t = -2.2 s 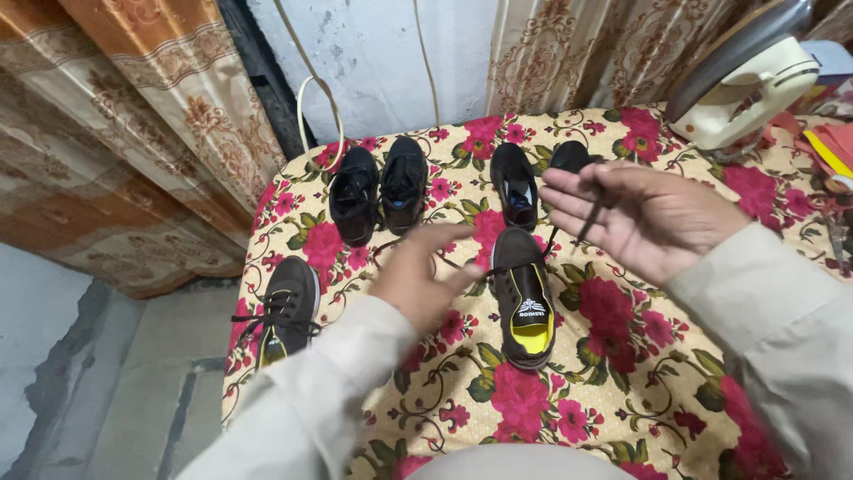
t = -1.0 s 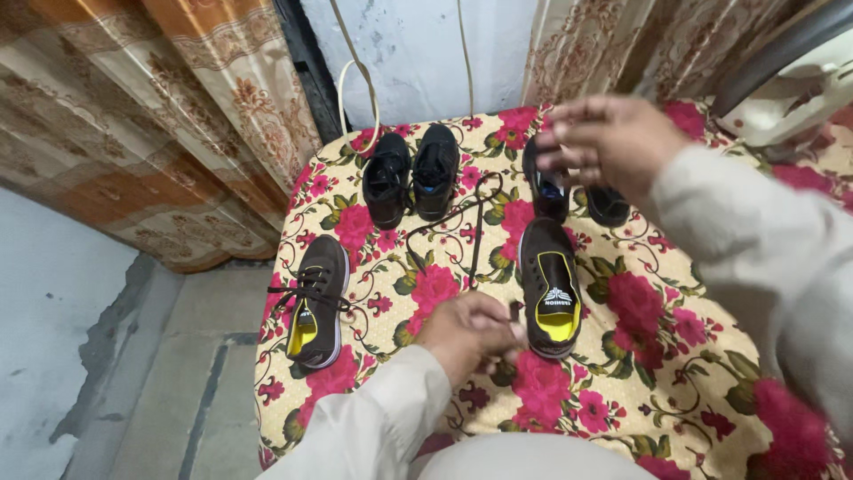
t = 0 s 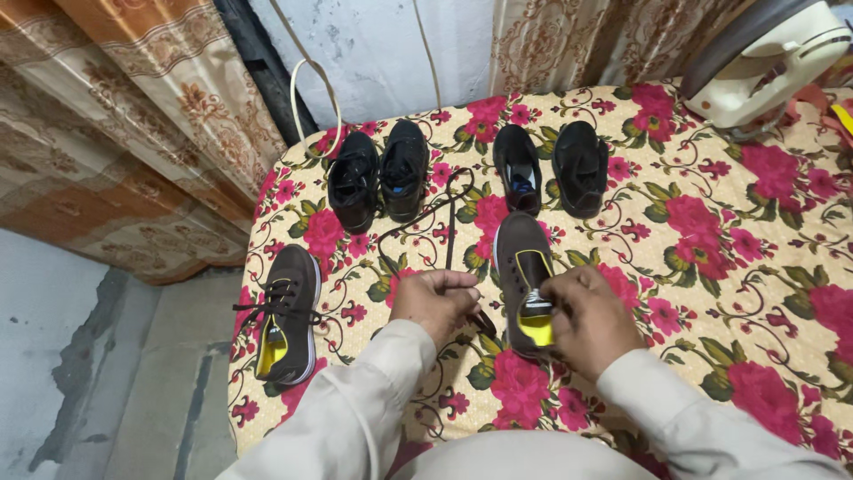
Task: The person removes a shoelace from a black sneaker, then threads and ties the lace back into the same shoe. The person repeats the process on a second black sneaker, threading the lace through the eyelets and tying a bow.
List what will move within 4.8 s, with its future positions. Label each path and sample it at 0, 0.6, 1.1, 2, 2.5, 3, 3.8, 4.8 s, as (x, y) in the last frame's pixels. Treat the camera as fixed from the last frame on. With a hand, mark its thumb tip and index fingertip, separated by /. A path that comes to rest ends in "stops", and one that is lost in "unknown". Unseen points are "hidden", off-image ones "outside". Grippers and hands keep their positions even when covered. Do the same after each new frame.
dark sneaker with yellow lining: (525, 280) (556, 316) (543, 302) (552, 306) stops
dark flat shoelace: (450, 229) (449, 231) (448, 224) (457, 228) (457, 229) (456, 236) (458, 268) (613, 328)
left hand: (475, 293)/(476, 283) (470, 310)/(468, 299) (494, 287)/(494, 280) (525, 287)/(522, 279) (530, 288)/(526, 280) (535, 307)/(512, 313) (547, 336)/(522, 368) (554, 329)/(533, 354)
right hand: (558, 314)/(546, 290) (569, 261)/(559, 259) (538, 300)/(554, 283) (533, 311)/(543, 301) (545, 302)/(545, 286) (552, 307)/(554, 297) (657, 381)/(660, 376) (776, 377)/(770, 368)

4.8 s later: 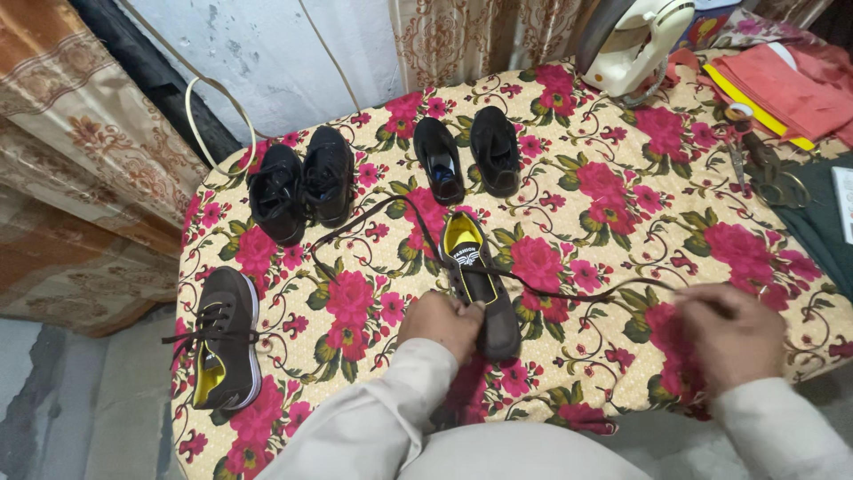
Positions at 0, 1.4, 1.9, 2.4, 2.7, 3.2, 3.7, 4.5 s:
dark flat shoelace: (546, 293) (413, 217) (425, 213) (423, 214) (423, 212) (421, 210) (423, 213) (422, 219)
left hand: (484, 303)/(469, 330) (477, 292)/(477, 281) (485, 290)/(485, 285) stops
right hand: (685, 310)/(680, 303) (497, 291)/(508, 289) (506, 286)/(509, 286) (507, 285)/(506, 285) (507, 284)/(506, 285) (507, 283)/(507, 284) (508, 284)/(507, 284) (499, 301)/(500, 287)

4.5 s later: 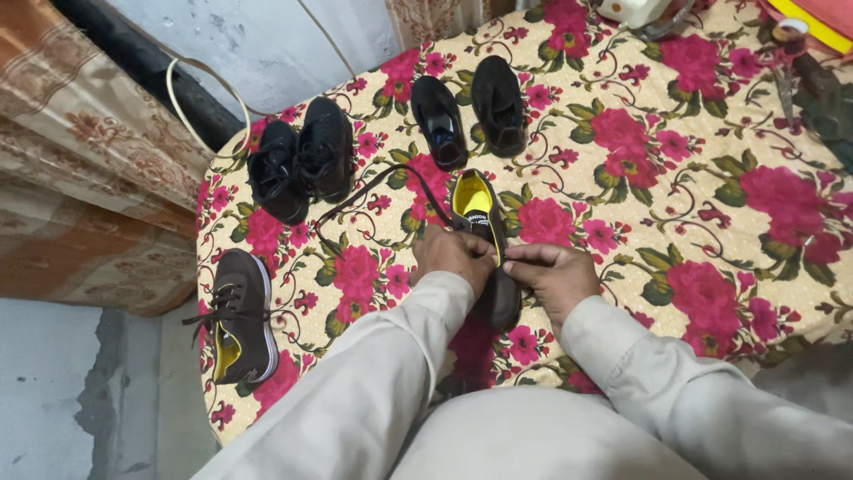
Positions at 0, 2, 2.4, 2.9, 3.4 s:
dark sneaker with yellow lining: (485, 243) (458, 265) (420, 272) (410, 262) (410, 262)
dark flat shoelace: (424, 187) (587, 261) (516, 288) (373, 241) (336, 335)
left hand: (495, 260)/(493, 253) (449, 356)/(488, 296) (466, 306)/(465, 258) (385, 297)/(396, 288) (296, 253)/(303, 252)
right hand: (507, 269)/(509, 255) (801, 210)/(801, 196) (564, 222)/(553, 210) (388, 298)/(381, 285) (408, 355)/(398, 324)

